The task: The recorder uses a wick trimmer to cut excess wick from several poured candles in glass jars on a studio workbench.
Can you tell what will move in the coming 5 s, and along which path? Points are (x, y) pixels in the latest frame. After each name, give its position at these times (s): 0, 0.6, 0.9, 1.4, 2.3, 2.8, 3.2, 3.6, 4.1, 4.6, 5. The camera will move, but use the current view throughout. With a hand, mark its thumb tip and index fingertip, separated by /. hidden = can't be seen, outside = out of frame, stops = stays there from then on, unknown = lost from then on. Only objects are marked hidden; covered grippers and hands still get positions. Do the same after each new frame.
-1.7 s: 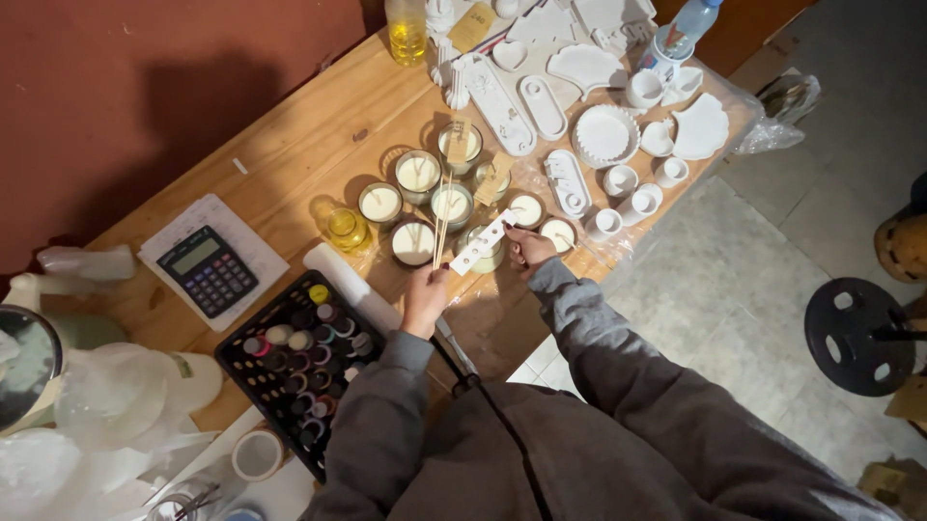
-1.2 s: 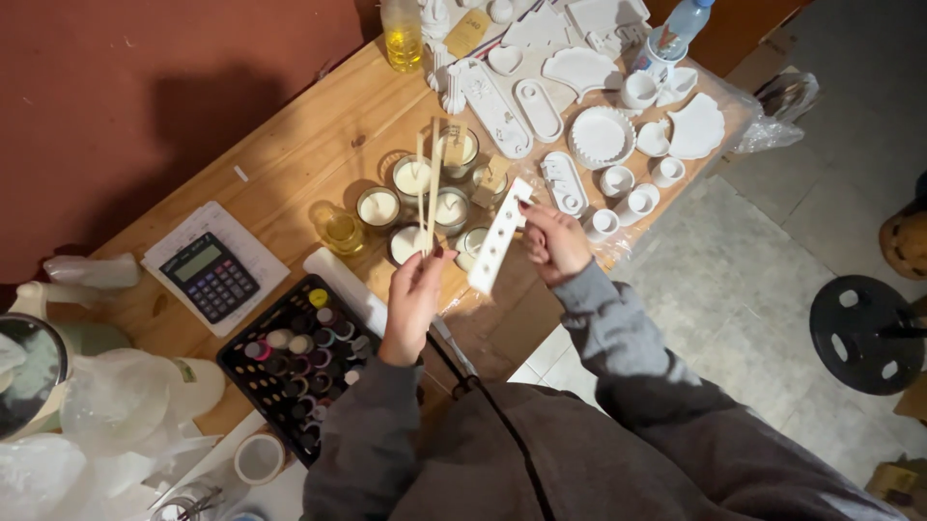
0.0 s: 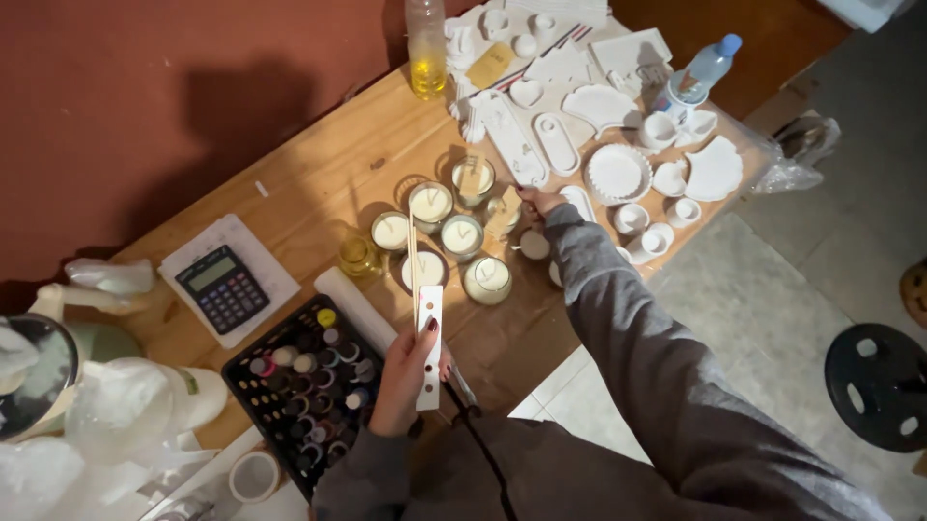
thin wooden sticks: (414, 272) (426, 261) (391, 265) (357, 282) (360, 289) (222, 471) outside outside hidden hidden hidden
white wick holder with holes: (430, 344) (455, 350) (430, 366) (404, 374) (420, 391) hidden hidden hidden hidden hidden hidden
flat wooden wick holder: (503, 214) (450, 308) (425, 306) (396, 304) hidden hidden hidden hidden hidden hidden hidden
flat wooden wick holder: (471, 177) (471, 177) (471, 177) (466, 176) (390, 342) outside hidden hidden hidden hidden hidden
black wick trimmer: (458, 402) (458, 402) (458, 402) (458, 402) (458, 402) (458, 402) (458, 402) (458, 402) (458, 402) (427, 351) (411, 361)
left hand: (432, 328)/(441, 340) (442, 310)/(457, 305) (430, 318)/(437, 319) (400, 327)/(407, 320) (419, 345)/(419, 325) (327, 496)/(334, 473) outside outside outside outside outside/(305, 508)
right hand: (519, 186)/(524, 198) (467, 274)/(464, 272) (510, 163)/(515, 164) (482, 151)/(495, 162) (422, 317)/(410, 310) (339, 445)/(306, 456) (338, 466)/(319, 482) (305, 504)/(283, 504) (366, 511)/(353, 499) (450, 397)/(458, 390) (430, 405)/(423, 397)

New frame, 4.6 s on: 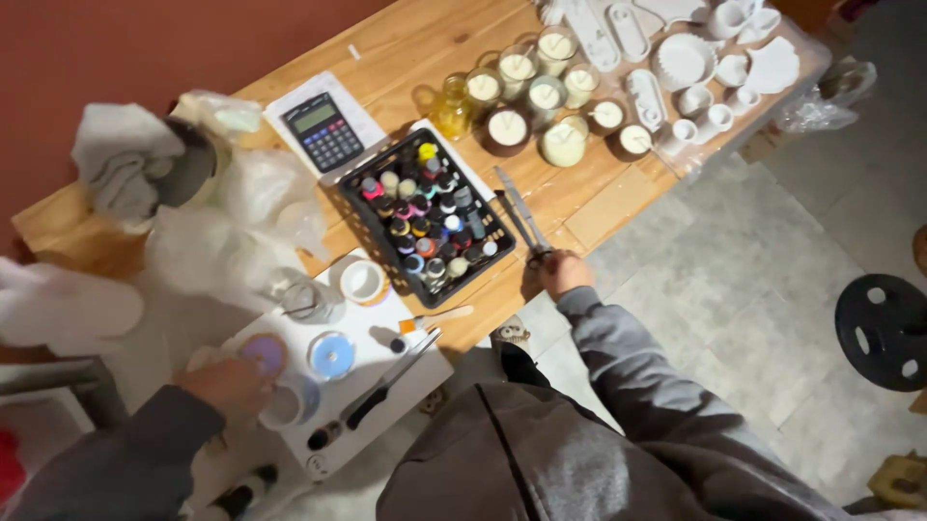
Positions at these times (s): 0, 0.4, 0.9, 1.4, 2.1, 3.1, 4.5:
black wick trimmer: (521, 229) (516, 226) (568, 183) (576, 181) (580, 107) (526, 72) (523, 74)
left hand: (272, 392)/(268, 394) (465, 309)/(473, 283) (556, 232)/(550, 208) (571, 187)/(574, 193) (483, 91)/(485, 88) (474, 97)/(478, 96) (475, 93)/(480, 93)
right hand: (542, 270)/(548, 265) (530, 267)/(525, 259) (612, 209)/(608, 199) (627, 207)/(638, 187) (616, 137)/(619, 107) (550, 89)/(545, 57) (550, 85)/(545, 59)

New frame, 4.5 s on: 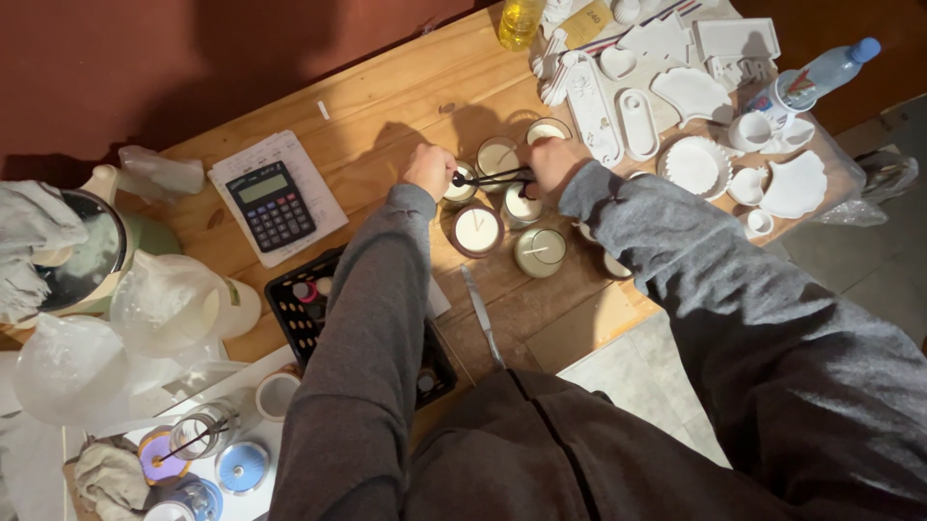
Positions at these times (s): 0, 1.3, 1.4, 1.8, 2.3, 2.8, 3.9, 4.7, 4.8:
black wick trimmer: (495, 178) (652, 309) (663, 306) (612, 189) (567, 167) stops
left hand: (449, 169)/(454, 169) (523, 265)/(523, 263) (519, 237)/(521, 237) (515, 148)/(520, 143) (525, 155)/(526, 148) (519, 151)/(522, 148) (516, 146)/(518, 146) stops
right hand: (526, 196)/(525, 164) (679, 355)/(698, 328) (693, 354)/(713, 324) (642, 219)/(654, 186) (589, 190)/(597, 153) (584, 186)/(594, 149) (591, 202)/(601, 170) (600, 190)/(598, 171) (603, 195)/(604, 160)

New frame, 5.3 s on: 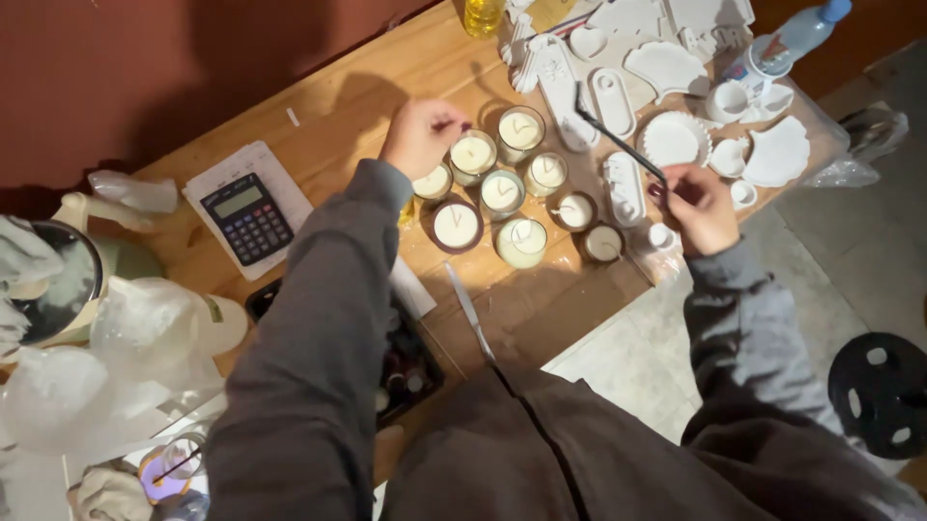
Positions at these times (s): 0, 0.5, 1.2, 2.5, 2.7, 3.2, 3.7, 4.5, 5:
black wick trimmer: (623, 146) (651, 263) (688, 253) (605, 117) (602, 118) (599, 120) (597, 123) (655, 95) (707, 200)
left hand: (462, 126)/(464, 124) (485, 293)/(488, 285) (482, 183)/(480, 181) (546, 118)/(545, 118) (549, 121)/(554, 110) (556, 103)/(550, 111) (551, 104)/(548, 108) (558, 85)/(557, 86) (532, 284)/(529, 278)
right hand: (666, 192)/(664, 180) (683, 321)/(676, 303) (726, 309)/(728, 291) (635, 141)/(637, 103) (634, 143)/(636, 105) (627, 144)/(630, 110) (627, 148)/(632, 116) (690, 139)/(699, 117) (744, 256)/(750, 244)

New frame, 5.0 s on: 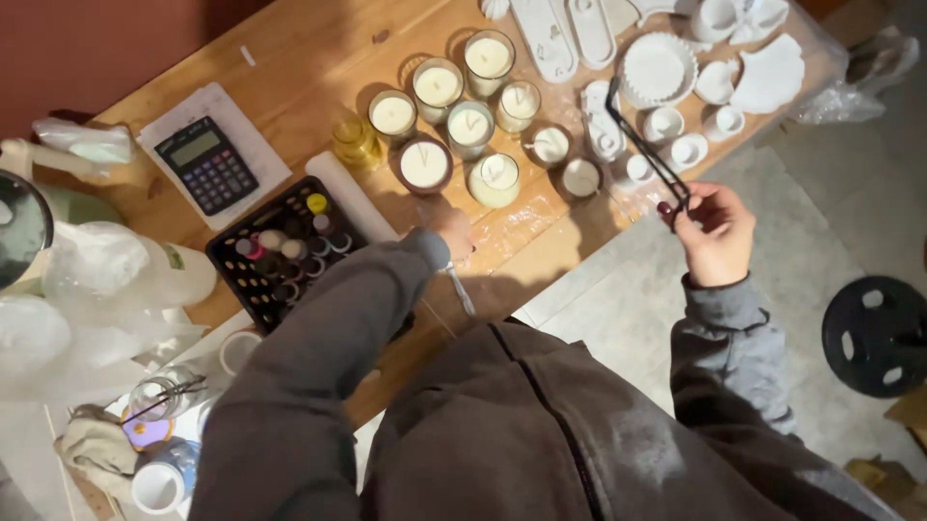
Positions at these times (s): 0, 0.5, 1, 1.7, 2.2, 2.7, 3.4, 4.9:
black wick trimmer: (645, 148) (600, 205) (452, 176) (445, 172) (446, 171) (450, 170) (447, 154) (515, 130)
left hand: (479, 241)/(476, 235) (426, 191)/(423, 190) (405, 153)/(406, 156) (403, 155)/(407, 157) (402, 153)/(409, 155) (403, 159)/(408, 160) (393, 130)/(393, 130) (473, 119)/(475, 111)
right hand: (680, 207)/(687, 194) (637, 254)/(641, 229) (480, 203)/(493, 166) (468, 196)/(477, 161) (474, 193)/(479, 163) (483, 188)/(483, 168) (489, 181)/(493, 151) (541, 159)/(550, 114)

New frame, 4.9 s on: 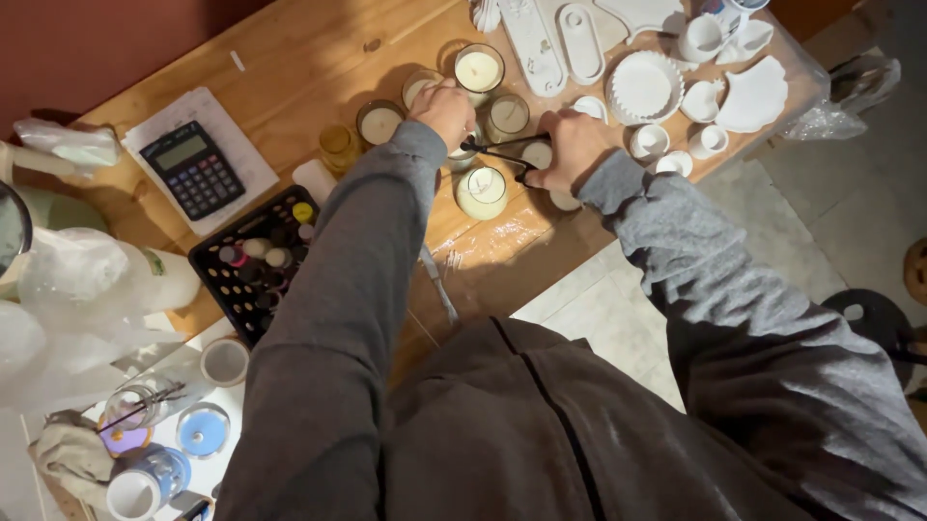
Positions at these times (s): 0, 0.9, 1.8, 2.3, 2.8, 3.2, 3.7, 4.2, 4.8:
black wick trimmer: (505, 149) (505, 145) (542, 112) (631, 183) (610, 152) (582, 128) (568, 121) stops
left hand: (464, 135)/(466, 127) (463, 124)/(465, 130) (448, 109)/(447, 111) (463, 256)/(453, 244) (475, 114)/(477, 118) (527, 113)/(520, 98) (520, 105)/(519, 106) stops
right hand: (531, 179)/(541, 134) (533, 168)/(533, 136) (575, 145)/(587, 117) (653, 227)/(681, 210) (635, 187)/(654, 154) (608, 159)/(621, 117) (591, 151)/(601, 110) (579, 146)/(601, 115) (584, 144)/(595, 110)

